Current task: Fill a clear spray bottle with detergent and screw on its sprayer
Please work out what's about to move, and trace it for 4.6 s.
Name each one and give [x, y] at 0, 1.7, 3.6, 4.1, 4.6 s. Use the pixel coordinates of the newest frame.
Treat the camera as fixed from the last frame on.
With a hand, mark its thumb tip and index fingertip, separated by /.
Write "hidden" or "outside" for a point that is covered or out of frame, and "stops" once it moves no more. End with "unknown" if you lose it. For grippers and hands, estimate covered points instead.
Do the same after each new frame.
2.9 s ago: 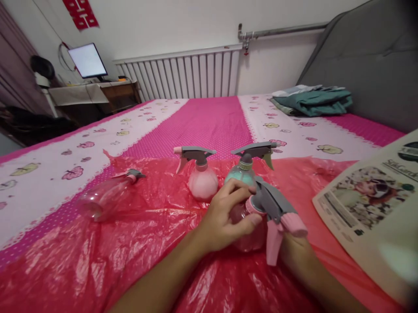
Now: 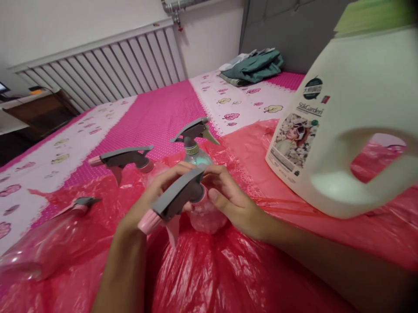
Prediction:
grey and pink trigger sprayer: [176, 197] hidden hidden hidden [154, 193]
right hand: [205, 192]/[198, 176] [199, 204]/[193, 187] [198, 208]/[195, 183] [193, 230]/[193, 177] [194, 229]/[194, 178]

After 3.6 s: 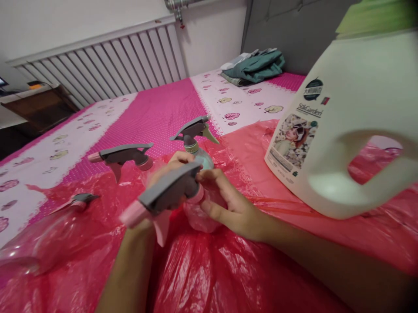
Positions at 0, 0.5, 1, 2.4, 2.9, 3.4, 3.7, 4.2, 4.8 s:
grey and pink trigger sprayer: hidden hidden [152, 190] [181, 198] [180, 188] [181, 186] [179, 190] [177, 191] [184, 184]
clear pink round spray bottle: [203, 214] [204, 207] [204, 207] [210, 204] [206, 208] [206, 208] [206, 209] [205, 214] [204, 215]
right hand: [196, 206]/[193, 182] [190, 227]/[192, 175] [192, 227]/[193, 176] [190, 226]/[188, 181] [190, 226]/[195, 182] [191, 222]/[192, 176] [191, 223]/[192, 175] [201, 200]/[183, 184] [197, 206]/[185, 174]

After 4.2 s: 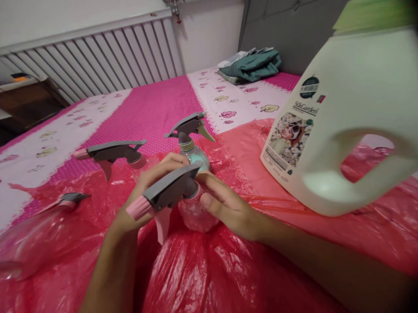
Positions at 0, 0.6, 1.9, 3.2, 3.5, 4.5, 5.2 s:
grey and pink trigger sprayer: [170, 190] [177, 183] hidden [180, 182] [179, 183] [188, 191] [181, 183]
left hand: [175, 211]/[190, 176] [195, 209]/[208, 177] unknown
right hand: [195, 199]/[177, 183] [191, 206]/[179, 172] [191, 204]/[178, 177] [194, 205]/[186, 186] [192, 206]/[187, 190] [188, 213]/[175, 180] [186, 216]/[180, 182]

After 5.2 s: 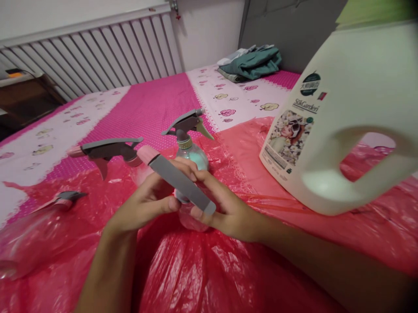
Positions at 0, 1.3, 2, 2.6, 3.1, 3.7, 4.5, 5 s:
grey and pink trigger sprayer: [178, 182] [171, 192] [172, 189] [175, 186] [174, 182] [172, 187] [167, 188] [168, 188]
left hand: [183, 208]/[194, 182] [184, 198]/[194, 170] [180, 216]/[202, 176] [187, 210]/[202, 189] [170, 212]/[198, 180] [184, 215]/[198, 191] [184, 218]/[197, 185] [185, 215]/[193, 181]
right hand: [183, 215]/[177, 181] [192, 200]/[183, 183] [195, 199]/[177, 180] [194, 202]/[178, 189] [190, 205]/[184, 189] [191, 206]/[179, 188] [190, 203]/[178, 190] [190, 199]/[179, 195]

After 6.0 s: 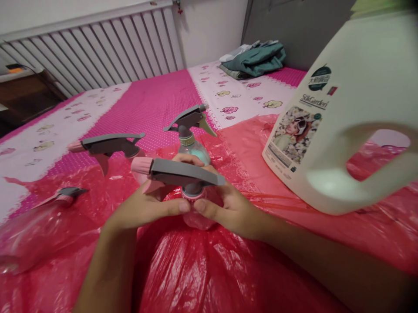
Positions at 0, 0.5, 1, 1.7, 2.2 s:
grey and pink trigger sprayer: [180, 176] [177, 180] [166, 189] [174, 184] [174, 180]
left hand: [192, 212]/[207, 177] [193, 213]/[205, 187] [198, 214]/[203, 176] [193, 210]/[210, 187] [191, 219]/[212, 178]
right hand: [189, 204]/[175, 171] [194, 202]/[176, 189] [192, 200]/[180, 184] [191, 201]/[174, 190] [195, 198]/[171, 182]

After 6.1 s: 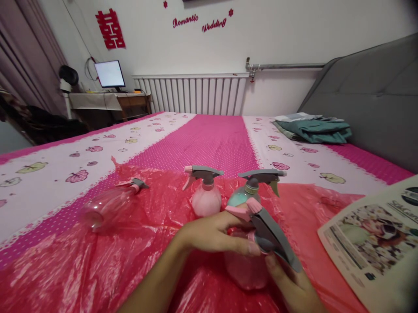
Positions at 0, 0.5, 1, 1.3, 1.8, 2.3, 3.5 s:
grey and pink trigger sprayer: [268, 231] [269, 233] [268, 230] [264, 228] [250, 232] [248, 224] [262, 223]
left hand: [264, 254]/[278, 249] [270, 261]/[274, 247] [274, 258]/[274, 245] [273, 261]/[270, 251] [272, 274]/[271, 231] [275, 266]/[274, 243] [273, 250]/[273, 236]

